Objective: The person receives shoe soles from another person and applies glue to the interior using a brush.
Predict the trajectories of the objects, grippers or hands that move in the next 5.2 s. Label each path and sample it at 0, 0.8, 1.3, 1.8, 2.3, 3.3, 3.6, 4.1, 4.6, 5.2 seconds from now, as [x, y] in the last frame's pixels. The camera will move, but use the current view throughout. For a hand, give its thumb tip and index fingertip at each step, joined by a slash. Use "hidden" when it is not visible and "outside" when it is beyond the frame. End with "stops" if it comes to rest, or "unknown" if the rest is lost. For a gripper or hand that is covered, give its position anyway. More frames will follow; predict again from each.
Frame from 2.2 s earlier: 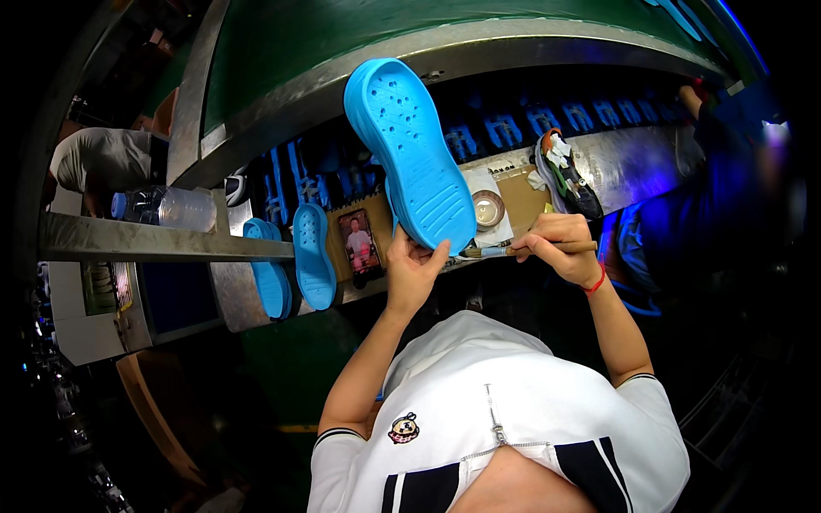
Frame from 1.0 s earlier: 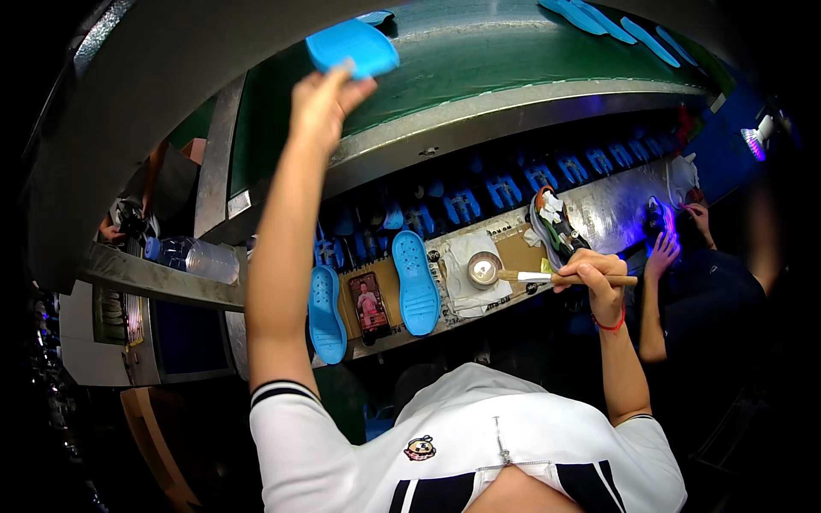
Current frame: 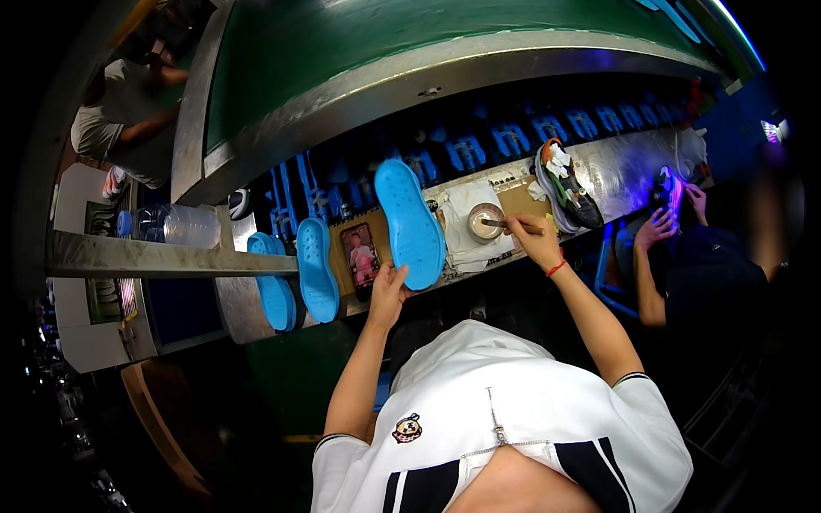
wooden-handled glue brush: [511, 226] [511, 267] [514, 261] [525, 253] [517, 260] [604, 236] [560, 254] [512, 268] [511, 267] [512, 260]
blue shoe sole: [409, 223] [388, 188] [396, 185] [402, 181] [400, 179] [457, 37] hidden hidden hidden hidden
blue shoe sole: [269, 282] [269, 282] [269, 282] [269, 282] [269, 282] [269, 282] [269, 282] [269, 282] [262, 314] [391, 233]
blue shoe sole: [287, 292] [287, 292] [287, 292] [287, 292] [287, 292] [287, 292] [287, 292] [287, 292] [285, 320] [422, 239]
left hand: [408, 268]/[406, 257] [436, 253]/[414, 231] [438, 255]/[420, 232] [441, 257]/[424, 234] [445, 254]/[426, 232] [456, 112]/[433, 92] [402, 24]/[379, 10] [271, 327]/[283, 331] [291, 354]/[291, 348] [420, 279]/[415, 271]
right hand: [509, 220]/[505, 222] [511, 256]/[500, 262] [520, 248]/[509, 255] [525, 243]/[516, 252] [516, 252]/[506, 260] [621, 227]/[596, 227] [575, 243]/[554, 249] [522, 253]/[507, 264] [517, 255]/[502, 265] [515, 249]/[501, 259]

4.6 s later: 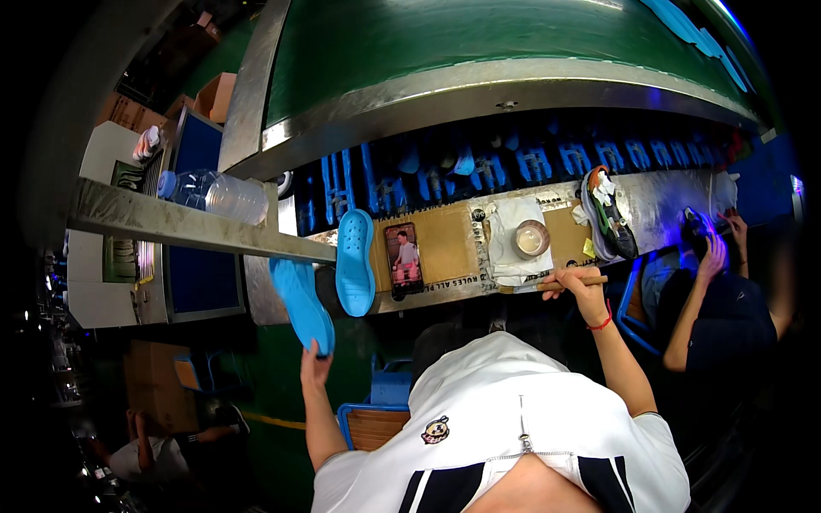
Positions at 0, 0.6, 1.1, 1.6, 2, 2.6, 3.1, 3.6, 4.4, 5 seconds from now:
wooden-handled glue brush: [554, 285] [555, 278] [552, 249] [551, 247] [573, 253] [555, 284] [560, 281] [566, 276] [573, 280] [587, 264]
blue shoe sole: [355, 263] [355, 263] [352, 264] [356, 257] [435, 220] [478, 194] [476, 192] [475, 190] [483, 184] outside
blue shoe sole: [301, 299] [459, 236] [477, 234] stops
blue shoe sole: [318, 307] [470, 245] hidden hidden hidden hidden hidden hidden hidden hidden
left hand: [312, 340]/[312, 334] [458, 284]/[452, 274] [343, 305]/[321, 310] [367, 305]/[362, 287] [448, 273]/[432, 248] [478, 262]/[461, 237] [483, 263]/[467, 241] [487, 267]/[471, 241] [494, 263]/[478, 232] [499, 135]/[472, 84]
right hand: [562, 274]/[546, 281] [560, 267]/[545, 276] [553, 245]/[547, 246] [555, 242]/[549, 245] [582, 243]/[567, 247] [556, 274]/[548, 278] [562, 270]/[553, 276] [568, 267]/[561, 270] [577, 270]/[568, 274] [592, 257]/[577, 258]

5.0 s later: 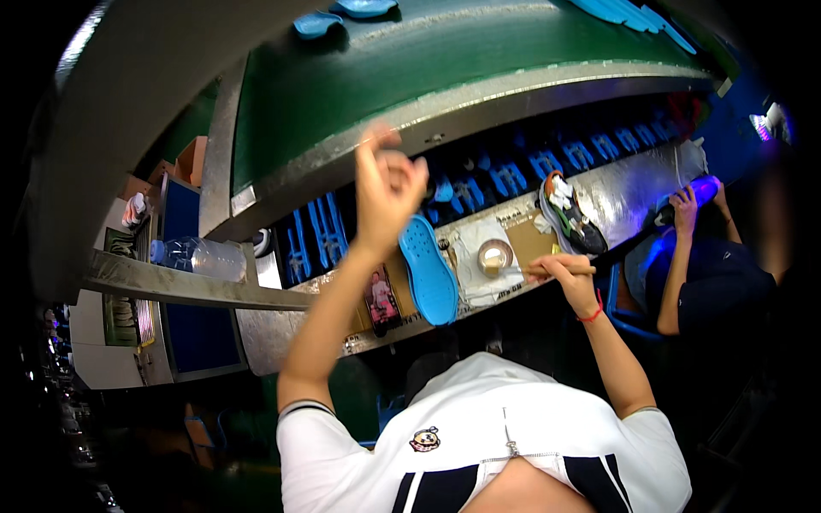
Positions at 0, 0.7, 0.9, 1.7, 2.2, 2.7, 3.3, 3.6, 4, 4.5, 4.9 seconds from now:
wooden-handled glue brush: [544, 268] [515, 259] [522, 254] [510, 299] [515, 297] [518, 293] [520, 294] [519, 293] [520, 291] stops
blue shoe sole: [428, 269] [422, 265] [412, 262] [396, 232] [408, 226] [411, 225] [414, 223] stops
left hand: [424, 168]/[391, 128] [408, 306]/[401, 304] [416, 317]/[403, 297] [443, 295]/[419, 271] [449, 295]/[427, 269] [453, 296]/[431, 270] [455, 294]/[433, 267] stops
right hand: [546, 260]/[533, 265] [513, 253]/[510, 255] [521, 249]/[517, 250] [511, 290]/[503, 294] [516, 283]/[506, 292] [521, 282]/[511, 289] [521, 283]/[512, 291] [520, 281]/[512, 289] stops

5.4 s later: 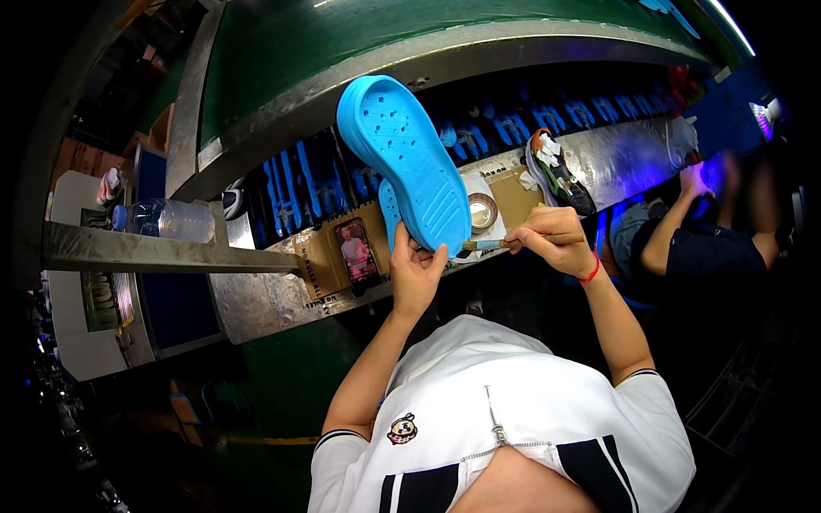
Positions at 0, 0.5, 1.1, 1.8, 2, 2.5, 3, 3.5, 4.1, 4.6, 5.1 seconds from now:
wooden-handled glue brush: [521, 242] [521, 244] [594, 221] [517, 229] [506, 222] [510, 214] [510, 250] [510, 246] [520, 237] [515, 253] [531, 245]
blue shoe sole: [404, 165] [406, 164] [440, 124] outside outside hidden hidden hidden hidden hidden hidden
blue shoe sole: [389, 210] [389, 210] [389, 210] [389, 210] [413, 226] [389, 212] [394, 163] [389, 156] [395, 160] stops
left hand: [445, 244]/[423, 216] [444, 245]/[422, 216] [465, 211]/[434, 171] [412, 289]/[396, 281] [410, 275]/[398, 272] [415, 274]/[402, 251] [429, 249]/[402, 217] [429, 245]/[404, 220] [434, 247]/[410, 220] stops
right hand: [522, 233]/[513, 240] [523, 232]/[515, 239] [615, 212]/[590, 215] [518, 224]/[511, 227] [501, 218]/[500, 219] [512, 208]/[506, 214] [513, 240]/[499, 246] [514, 233]/[502, 242] [520, 227]/[510, 235] [516, 240]/[505, 248] [528, 233]/[517, 241]

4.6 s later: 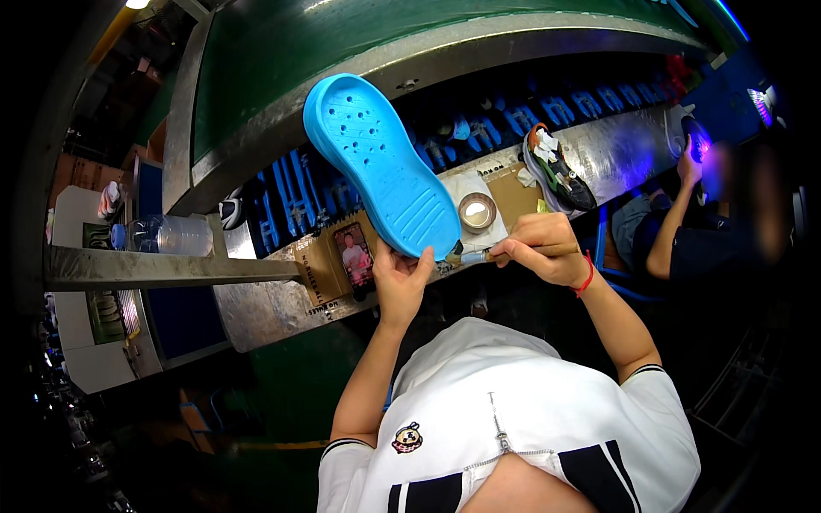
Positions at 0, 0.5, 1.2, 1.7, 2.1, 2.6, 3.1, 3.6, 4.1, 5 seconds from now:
wooden-handled glue brush: [511, 254] [527, 245] [537, 247] [509, 259] [514, 260] [501, 258] [495, 258] [491, 243] [490, 248] [475, 256]
blue shoe sole: [381, 168] [386, 167] outside hidden hidden hidden hidden hidden hidden hidden
left hand: [431, 248]/[406, 222] [434, 249]/[409, 223] [323, 32]/[334, 29] [369, 286]/[358, 270] [336, 248]/[324, 243] [337, 288]/[335, 296] [350, 288]/[347, 291] [350, 286]/[347, 290] [350, 303]/[346, 298] [348, 349]/[340, 346]
right hand: [511, 241]/[500, 250] [523, 233]/[513, 241] [548, 234]/[529, 242] [511, 248]/[500, 257] [517, 249]/[505, 256] [503, 247]/[492, 255] [495, 249]/[485, 255] [495, 231]/[481, 240] [492, 239]/[478, 247] [476, 246]/[466, 255]

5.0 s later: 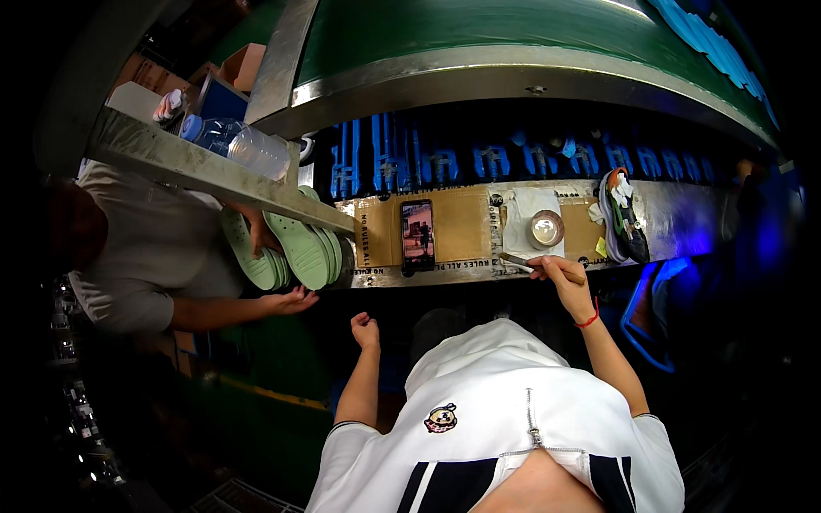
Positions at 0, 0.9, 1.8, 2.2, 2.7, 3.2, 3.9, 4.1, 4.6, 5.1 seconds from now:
wooden-handled glue brush: [540, 268] [528, 271] [526, 272] [556, 264] [572, 252] [564, 242] [596, 253] [580, 275] [585, 274] [580, 278]
light green shoe sole: [298, 246] [298, 243] [318, 307] [457, 216] [479, 209] [483, 207] [494, 159] [505, 153] [511, 154] [512, 155]
stack of light green shoe soles: [323, 249] [323, 244] [347, 294] [491, 218] [507, 214] [514, 259] stops
left hand: [372, 318]/[365, 313] [302, 270]/[307, 271] [333, 340]/[328, 335] [450, 265]/[449, 256] [467, 260]/[447, 239] [473, 274]/[464, 238] [497, 241]/[485, 210] [505, 240]/[491, 211] [511, 241]/[498, 211] [512, 243]/[499, 214]
right hand: [545, 258]/[530, 264] [530, 264]/[518, 270] [526, 265]/[514, 270] [563, 257]/[547, 259] [572, 248]/[565, 245] [562, 237]/[558, 238] [603, 244]/[586, 246] [590, 264]/[572, 267] stops

